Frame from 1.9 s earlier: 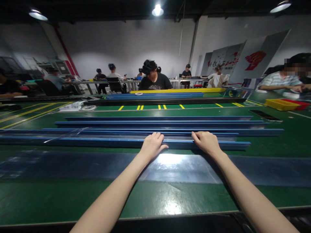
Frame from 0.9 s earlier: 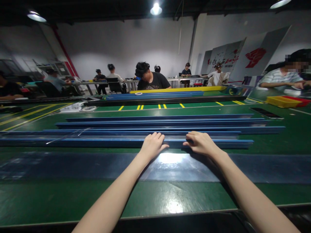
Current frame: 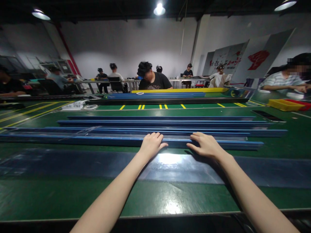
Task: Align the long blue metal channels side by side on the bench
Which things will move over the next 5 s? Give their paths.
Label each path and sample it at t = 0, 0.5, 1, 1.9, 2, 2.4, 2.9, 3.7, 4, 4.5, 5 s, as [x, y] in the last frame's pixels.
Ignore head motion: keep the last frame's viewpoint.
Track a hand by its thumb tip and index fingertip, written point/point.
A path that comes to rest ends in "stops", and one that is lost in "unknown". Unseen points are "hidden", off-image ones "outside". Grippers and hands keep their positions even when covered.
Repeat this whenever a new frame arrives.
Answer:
long blue metal channel: [121, 140] [121, 141] [130, 141] [130, 142] [130, 142] [130, 141] [130, 142] [131, 142] [131, 141] [130, 141] [136, 142]

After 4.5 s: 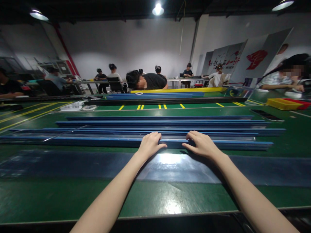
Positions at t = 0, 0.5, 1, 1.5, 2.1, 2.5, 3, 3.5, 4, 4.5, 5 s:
long blue metal channel: [129, 142] [135, 142] [149, 142] [147, 142] [155, 142] stops
right hand: [183, 144]/[187, 141] [187, 142]/[191, 144] [195, 142]/[200, 143] [185, 143]/[191, 144] [193, 142]/[199, 143] [193, 142]/[198, 144] [193, 142]/[198, 144] [192, 142]/[198, 144] [192, 142]/[198, 144] [192, 142]/[198, 144] [188, 143]/[194, 143]

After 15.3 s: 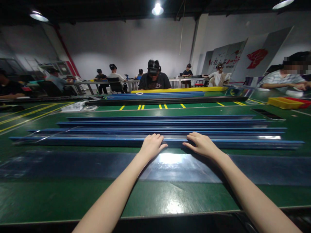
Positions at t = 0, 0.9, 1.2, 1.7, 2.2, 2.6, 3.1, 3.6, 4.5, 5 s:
long blue metal channel: [156, 142] [156, 142] [156, 142] [156, 142] [156, 142] [156, 142] [156, 142] [156, 142] [156, 142] [163, 142]
right hand: [184, 143]/[187, 143] [184, 143]/[187, 143] [184, 143]/[187, 143] [184, 143]/[187, 143] [184, 143]/[187, 143] [184, 143]/[187, 143] [184, 143]/[188, 143] [184, 143]/[188, 143] [184, 143]/[188, 143] [190, 142]/[195, 144]

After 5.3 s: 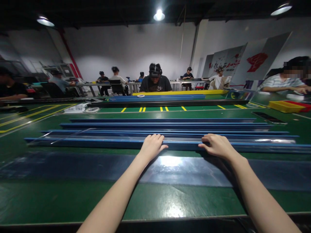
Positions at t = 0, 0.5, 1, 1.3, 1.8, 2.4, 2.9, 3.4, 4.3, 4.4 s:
long blue metal channel: [174, 144] [172, 145] [171, 144] [180, 145] [185, 145] stops
right hand: [199, 143]/[204, 146] [190, 146]/[196, 145] [185, 143]/[189, 145] [193, 145]/[198, 146] [192, 146]/[198, 146] [191, 145]/[195, 146] stops

